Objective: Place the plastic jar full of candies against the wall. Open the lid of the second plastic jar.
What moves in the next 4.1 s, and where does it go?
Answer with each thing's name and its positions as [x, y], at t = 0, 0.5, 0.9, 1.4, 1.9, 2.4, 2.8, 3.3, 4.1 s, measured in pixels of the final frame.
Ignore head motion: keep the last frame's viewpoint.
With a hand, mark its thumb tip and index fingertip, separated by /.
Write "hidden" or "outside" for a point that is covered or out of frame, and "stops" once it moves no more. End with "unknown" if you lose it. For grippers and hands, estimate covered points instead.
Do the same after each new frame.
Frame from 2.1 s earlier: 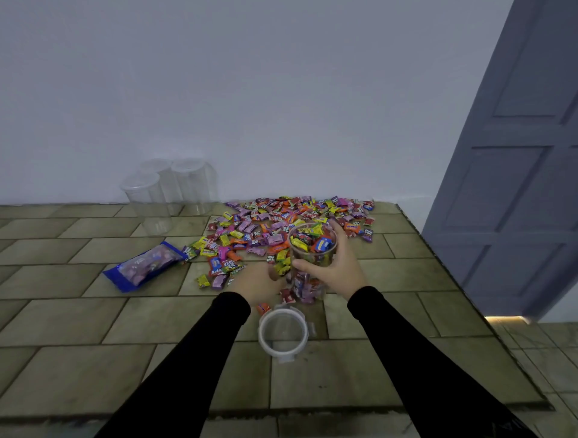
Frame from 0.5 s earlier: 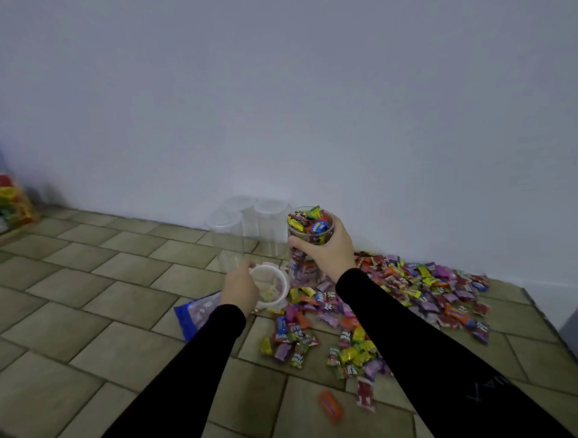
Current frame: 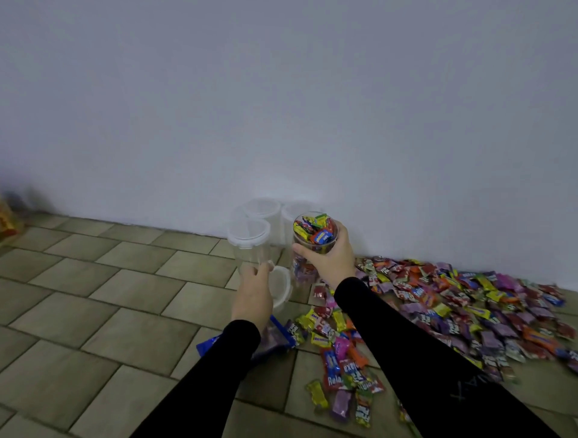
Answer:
clear plastic jar full of candies: [312, 249] [296, 258] [297, 264] stops
round white-rimmed lid: [278, 286] [276, 307] [276, 314] [270, 315] stops
clear plastic jar: [296, 217] [296, 217] [296, 217] [296, 217] [310, 228] [323, 225] [385, 238] [531, 332] outside
round white-rimmed lid: [301, 209] [301, 209] [301, 209] [301, 209] [305, 209] [320, 199] [393, 204] [563, 290] outside
left hand: [257, 290]/[268, 264] [266, 290]/[270, 281] [264, 292]/[270, 284] [298, 217]/[292, 220] [322, 213]/[299, 197] [339, 206]/[314, 182] [424, 213]/[385, 180] outside/[548, 259] outside
right hand: [294, 247]/[324, 223] [276, 255]/[303, 231] [281, 258]/[311, 231] [315, 243]/[323, 230] [301, 243]/[314, 214] [311, 228]/[329, 200] [375, 240]/[393, 211] [538, 350]/[563, 311] outside

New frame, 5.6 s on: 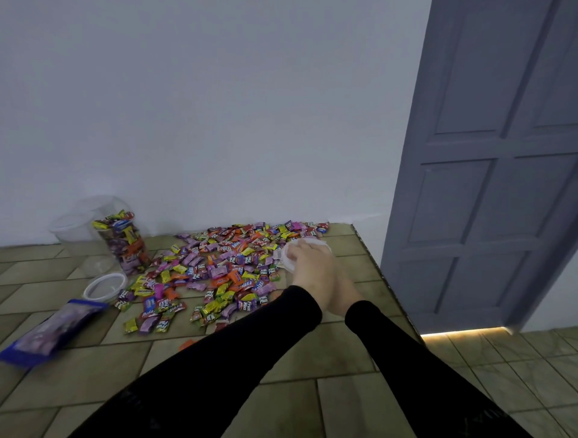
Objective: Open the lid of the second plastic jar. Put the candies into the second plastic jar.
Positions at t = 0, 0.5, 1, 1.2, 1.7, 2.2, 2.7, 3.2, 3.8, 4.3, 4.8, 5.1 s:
clear plastic jar: [296, 282] [300, 276] [310, 302] [309, 301] [311, 293] [308, 293] [308, 286] stops
round white-rimmed lid: [304, 252] [307, 254] [317, 269] [315, 270] [315, 262] [310, 255] [257, 310] [258, 344] [260, 352] stops
pile of colorful wrapped candies: [217, 266] [217, 266] [217, 266] [217, 266] [217, 266] [217, 266] [217, 266] [217, 266] [217, 266] [217, 266] [228, 260] [235, 254]
left hand: [309, 270]/[307, 240] [321, 267]/[311, 251] [348, 254]/[331, 255] [338, 258]/[327, 261] [330, 275]/[328, 255] [313, 261]/[321, 238] [264, 283]/[264, 286] [272, 317]/[272, 319] [248, 278]/[242, 283] [201, 318]/[172, 297] [185, 307]/[175, 292] [168, 286]/[144, 277]
right hand: [310, 277]/[305, 259] [310, 285]/[309, 266] [298, 303]/[310, 274] [298, 304]/[310, 268] [302, 305]/[310, 269] [297, 307]/[307, 268] [298, 305]/[312, 270] [293, 308]/[311, 268] [250, 246]/[253, 224] [209, 310]/[211, 289] [197, 307]/[202, 285] [175, 284]/[171, 264]

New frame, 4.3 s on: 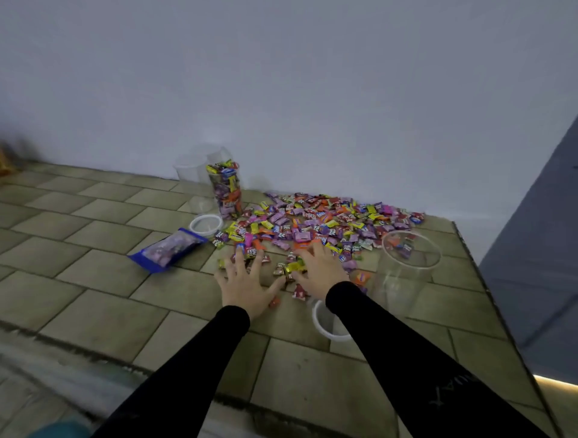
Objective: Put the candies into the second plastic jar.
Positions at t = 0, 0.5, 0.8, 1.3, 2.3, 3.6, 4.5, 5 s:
handful of yellow and pink candies: hidden hidden hidden hidden [254, 239] [270, 211] [311, 177] [387, 189]
handful of orange and pink candies: hidden hidden hidden hidden [280, 223] [299, 206] [340, 172] [441, 212]
pile of colorful wrapped candies: [316, 228] [306, 222] [309, 214] [306, 211] [313, 213] [312, 230] stops
left hand: [284, 274]/[260, 248] [270, 260]/[261, 245] [258, 238]/[238, 224] [254, 233]/[239, 218] [258, 225]/[250, 218] [268, 204]/[266, 206] [306, 170]/[311, 170] [386, 183]/[391, 178]
right hand: [292, 269]/[296, 251] [279, 264]/[285, 244] [263, 237]/[262, 219] [243, 216]/[243, 209] [257, 213]/[265, 208] [290, 186]/[292, 199] [356, 134]/[339, 146] [474, 177]/[443, 185]

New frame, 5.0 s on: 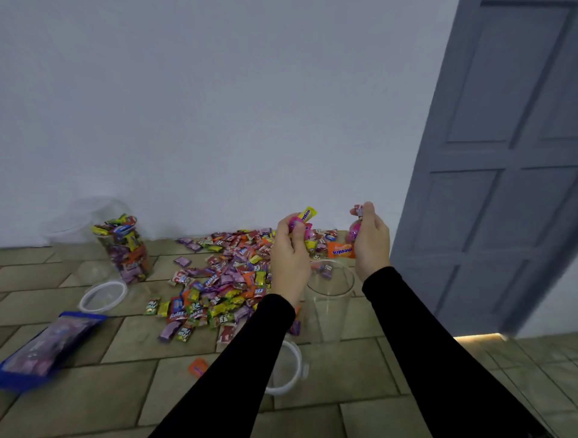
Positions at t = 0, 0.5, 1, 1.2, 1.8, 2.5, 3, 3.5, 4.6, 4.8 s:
handful of yellow and pink candies: [301, 223] [307, 235] [304, 242] [309, 250] [322, 331] [322, 331] [322, 331] hidden hidden hidden
handful of orange and pink candies: [350, 235] [347, 245] [345, 245] [346, 245] [343, 244] [339, 240] [334, 246] [321, 322] stops
pile of colorful wrapped candies: [230, 280] [230, 280] [230, 280] [230, 280] [230, 280] [230, 280] [230, 280] [230, 280] [230, 280] [252, 267]
left hand: [298, 221]/[302, 214] [312, 234]/[315, 233] [308, 239]/[317, 248] [314, 246]/[323, 251] [302, 235]/[317, 228] [292, 264]/[318, 260] [293, 264]/[319, 261] [295, 263]/[319, 261] [208, 321]/[198, 303] [192, 318]/[178, 305]
right hand: [368, 203]/[346, 213] [376, 222]/[352, 226] [373, 217]/[346, 225] [374, 220]/[349, 226] [374, 220]/[348, 227] [353, 217]/[342, 223] [339, 236]/[331, 241] [332, 251]/[318, 243] [222, 304]/[216, 297] [205, 314]/[205, 295]

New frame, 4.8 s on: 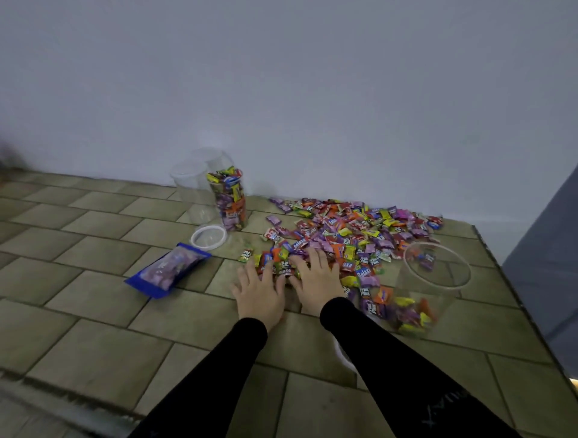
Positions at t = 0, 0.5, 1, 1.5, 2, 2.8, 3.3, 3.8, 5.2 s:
handful of mixed wrapped candies: hidden [266, 255] [270, 254] [274, 254] [276, 243] [307, 211] [396, 191] [421, 207] [425, 311]
handful of purple and pink candies: hidden [309, 255] [311, 258] [307, 250] [315, 233] [352, 190] [458, 186] [486, 214] [467, 217]
pile of colorful wrapped candies: [345, 238] [333, 223] [336, 224] [334, 239] stops
left hand: [280, 274]/[268, 259] [268, 241]/[261, 239] [279, 246]/[271, 248] [281, 251]/[270, 260] [283, 236]/[273, 249] [315, 202]/[309, 223] [401, 189]/[392, 217] [427, 204]/[418, 233] [406, 220]/[414, 221]
right hand: [292, 273]/[293, 255] [288, 258]/[295, 244] [286, 250]/[298, 249] [294, 235]/[300, 253] [311, 215]/[311, 239] [370, 165]/[361, 195] [503, 155]/[464, 185] [539, 194]/[503, 224] [517, 197]/[486, 230]

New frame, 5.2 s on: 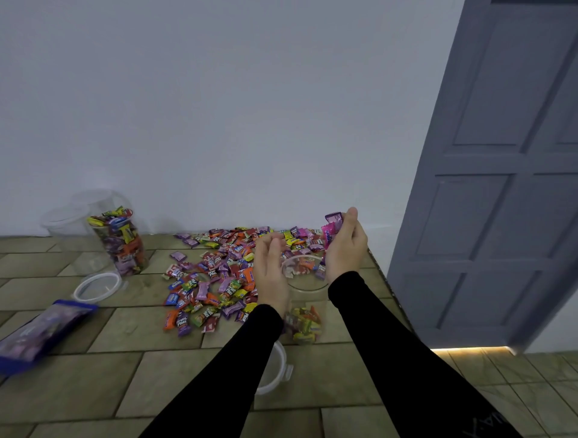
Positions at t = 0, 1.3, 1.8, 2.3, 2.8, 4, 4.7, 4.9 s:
handful of purple and pink candies: [332, 229] [316, 243] [313, 235] [304, 320] [304, 320] hidden hidden hidden
pile of colorful wrapped candies: [226, 270] [226, 270] [226, 270] [226, 270] [226, 270] [252, 258] [255, 256] [256, 256]
left hand: [277, 239]/[288, 239] [273, 253]/[307, 267] [275, 253]/[309, 267] [275, 253]/[309, 267] [278, 252]/[309, 267] [205, 290]/[198, 276] [198, 260]/[189, 250] [199, 259]/[195, 259]
right hand: [353, 209]/[338, 238] [325, 209]/[319, 232] [316, 216]/[306, 229] [310, 232]/[304, 231] [296, 235]/[290, 237] [208, 287]/[212, 267] [205, 265]/[212, 255] [205, 258]/[216, 256]

